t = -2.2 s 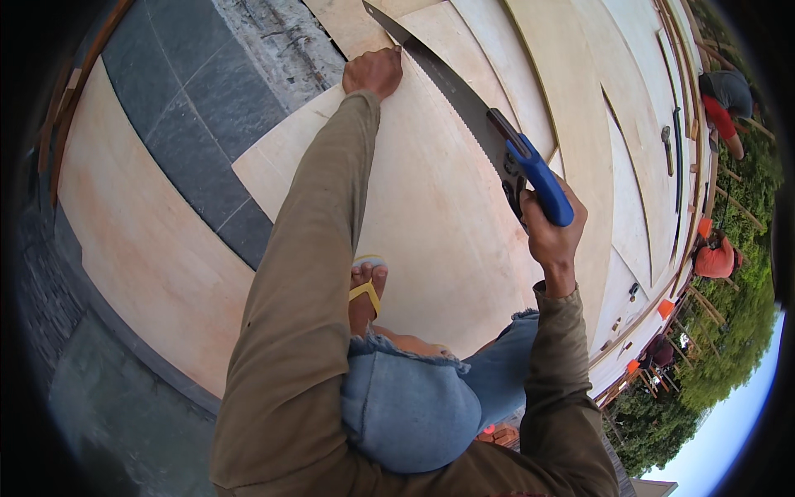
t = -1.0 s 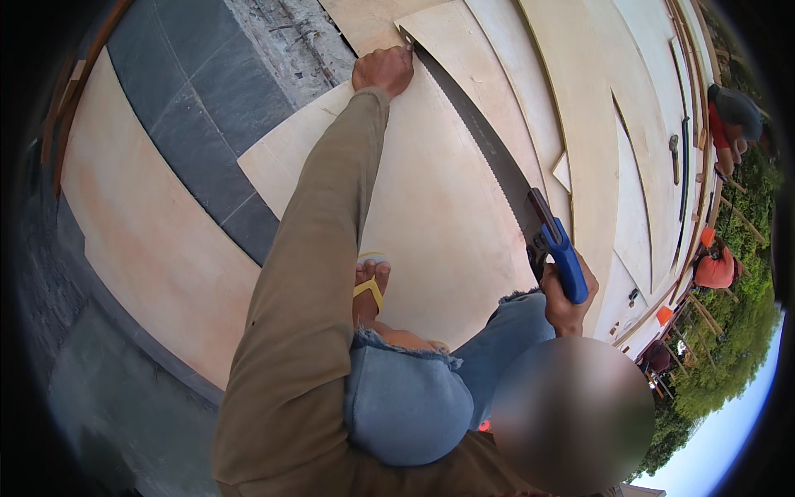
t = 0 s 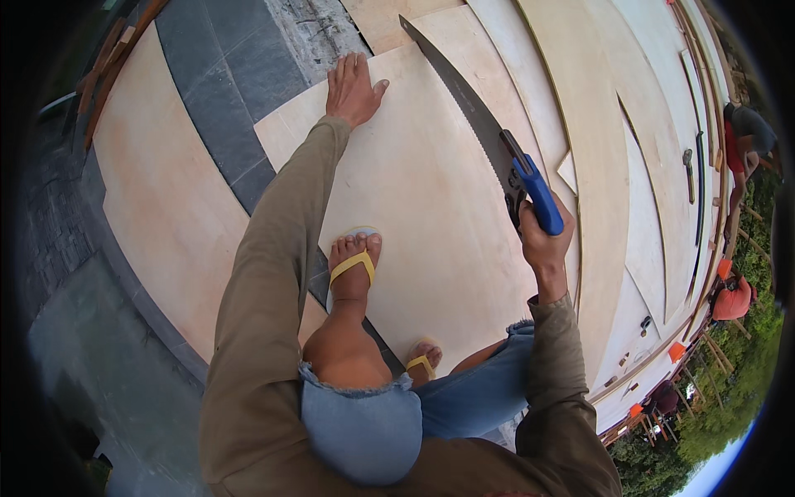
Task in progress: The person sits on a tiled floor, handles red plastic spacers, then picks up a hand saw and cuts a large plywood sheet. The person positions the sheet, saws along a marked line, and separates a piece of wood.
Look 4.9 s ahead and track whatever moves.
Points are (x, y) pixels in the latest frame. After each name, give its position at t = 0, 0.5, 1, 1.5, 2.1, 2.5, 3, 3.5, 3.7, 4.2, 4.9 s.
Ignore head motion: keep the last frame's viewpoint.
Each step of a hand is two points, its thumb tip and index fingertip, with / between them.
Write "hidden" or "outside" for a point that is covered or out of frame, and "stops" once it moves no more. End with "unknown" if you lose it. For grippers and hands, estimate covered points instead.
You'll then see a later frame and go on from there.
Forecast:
hand saw with blue handle: (489, 130) (465, 101) (458, 90) (455, 82) (486, 142) (460, 95) (469, 112) (487, 144) (500, 165) (494, 155) (477, 124)
left hand: (387, 83)/(360, 54) (318, 185)/(304, 113) (303, 189)/(295, 118) stops
right hand: (524, 201)/(525, 176) (500, 159)/(497, 137) (488, 135)/(488, 123) (489, 134)/(490, 130) (518, 219)/(519, 196) (487, 142)/(489, 124) (499, 166)/(502, 150) (519, 214)/(522, 191) (530, 241)/(534, 220) (521, 220)/(523, 200) (505, 184)/(507, 166)

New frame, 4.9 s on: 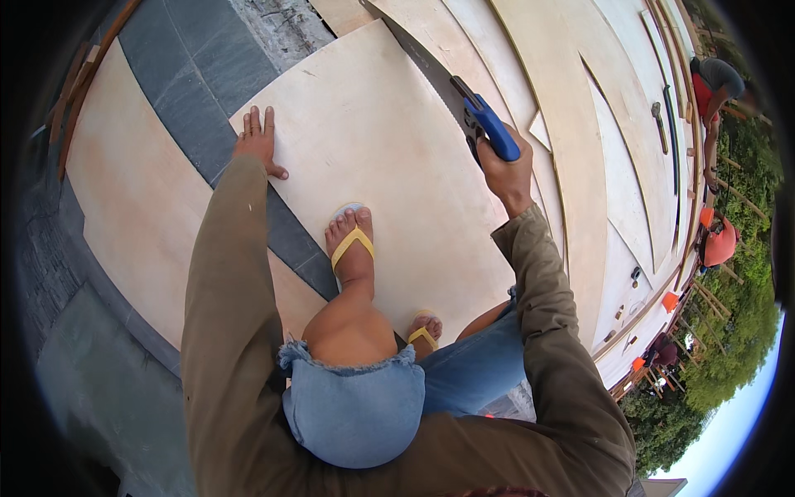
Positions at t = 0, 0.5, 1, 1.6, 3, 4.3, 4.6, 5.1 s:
hand saw with blue handle: (450, 88) (467, 113) (479, 135) (444, 91) (470, 116) (500, 166) (457, 101) (445, 91)
left hand: (281, 175)/(268, 104) (281, 178)/(270, 107) (280, 176)/(269, 106) (296, 199)/(268, 144) (295, 201)/(269, 142) (295, 202)/(268, 142) (294, 201)/(268, 141) (290, 203)/(272, 147)
right hand: (484, 141)/(483, 125) (503, 174)/(503, 157) (515, 194)/(515, 176) (470, 133)/(471, 111) (502, 169)/(500, 149) (532, 231)/(533, 203) (486, 147)/(485, 130) (467, 130)/(469, 110)

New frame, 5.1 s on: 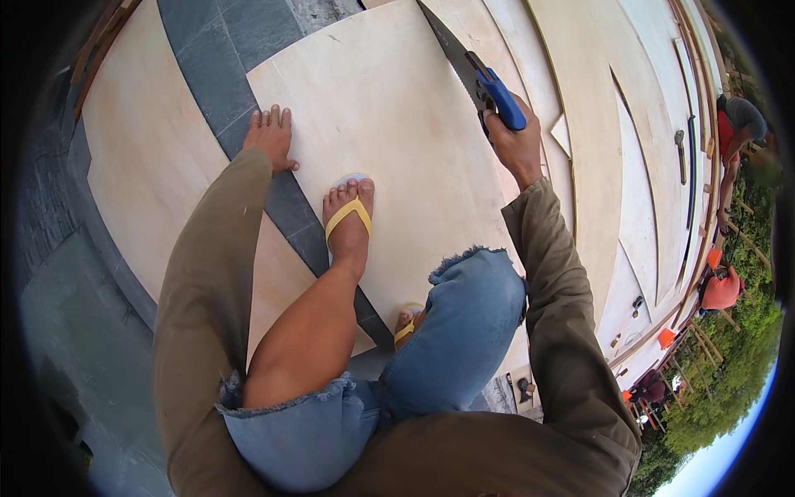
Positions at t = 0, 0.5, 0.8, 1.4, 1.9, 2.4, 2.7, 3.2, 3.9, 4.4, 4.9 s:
hand saw with blue handle: (470, 72) (481, 92) (516, 137) (471, 75) (478, 90) (472, 79) (515, 166) (509, 147) (490, 114) (490, 122) (495, 131)
left hand: (294, 167)/(285, 108) (321, 163)/(288, 107) (322, 165)/(286, 111) (319, 164)/(285, 110) stops
right hand: (487, 114)/(492, 96) (504, 148)/(505, 128) (546, 202)/(546, 181) (492, 117)/(491, 113) (498, 134)/(497, 124) (492, 124)/(492, 118) (537, 230)/(540, 205) (534, 216)/(538, 193) (510, 163)/(509, 147) (511, 177)/(513, 156) (520, 193)/(523, 170)

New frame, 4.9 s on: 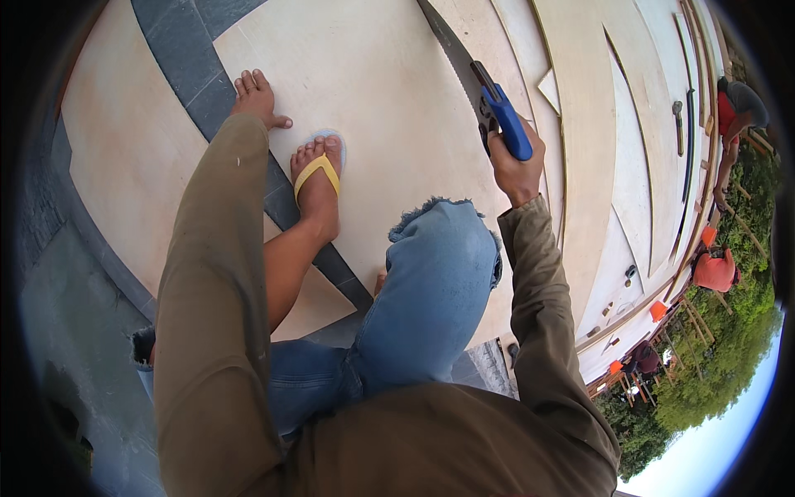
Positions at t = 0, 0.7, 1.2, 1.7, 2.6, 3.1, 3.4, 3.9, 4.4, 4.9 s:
hand saw with blue handle: (472, 80) (500, 136) (478, 99) (472, 90) (502, 154) (492, 128) (504, 156) (500, 161) (509, 176) (509, 177)
right hand: (501, 145)/(504, 121) (528, 208)/(531, 180) (508, 166)/(511, 141) (505, 165)/(507, 137) (524, 215)/(524, 182) (519, 196)/(523, 168) (528, 233)/(533, 202) (526, 244)/(528, 212) (530, 252)/(535, 219) (531, 255)/(537, 223)

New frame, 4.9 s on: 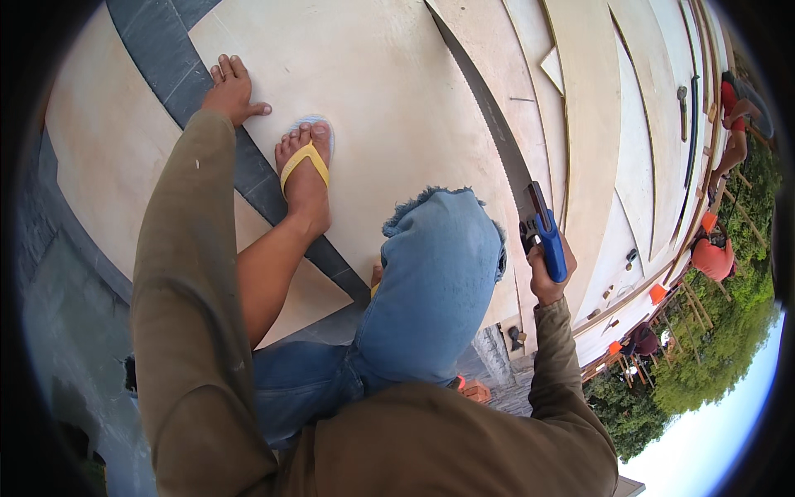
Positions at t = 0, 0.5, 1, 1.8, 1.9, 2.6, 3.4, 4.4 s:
hand saw with blue handle: (512, 162) (512, 162) (515, 170) (497, 128) (524, 188) (481, 95) (477, 87) (485, 103)
left hand: (264, 108)/(233, 58) (261, 107)/(231, 58) (261, 108)/(232, 58) (261, 105)/(231, 55) (260, 106)/(233, 57) (257, 102)/(230, 54) (274, 86)/(256, 46) (323, 116)/(272, 89)
right hand: (536, 245)/(543, 211) (535, 241)/(538, 206) (543, 259)/(549, 224) (524, 207)/(529, 179) (546, 268)/(553, 238) (501, 159)/(506, 134) (496, 153)/(503, 121) (497, 157)/(503, 142)

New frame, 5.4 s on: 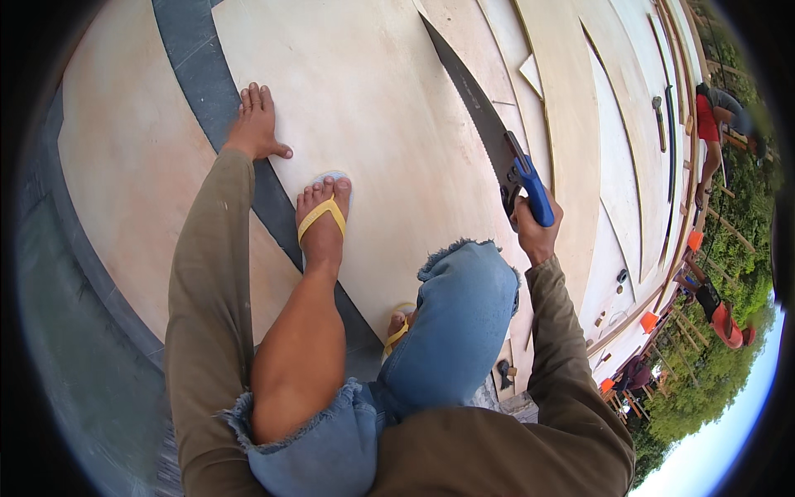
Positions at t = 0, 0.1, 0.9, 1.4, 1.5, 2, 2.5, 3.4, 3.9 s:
hand saw with blue handle: (493, 130) (462, 74) (503, 170) (510, 183) (496, 145) (493, 137) (495, 147) (508, 198) (511, 197)
left hand: (284, 153)/(260, 88) (280, 153)/(259, 86) (269, 158)/(261, 89) (268, 157)/(261, 89) unknown
right hand: (519, 195)/(522, 174) (487, 132)/(486, 116) (525, 238)/(531, 209) (532, 254)/(537, 223) (520, 211)/(523, 186) (520, 204)/(522, 179) (518, 210)/(523, 185) (525, 269)/(532, 242) (531, 272)/(537, 243)

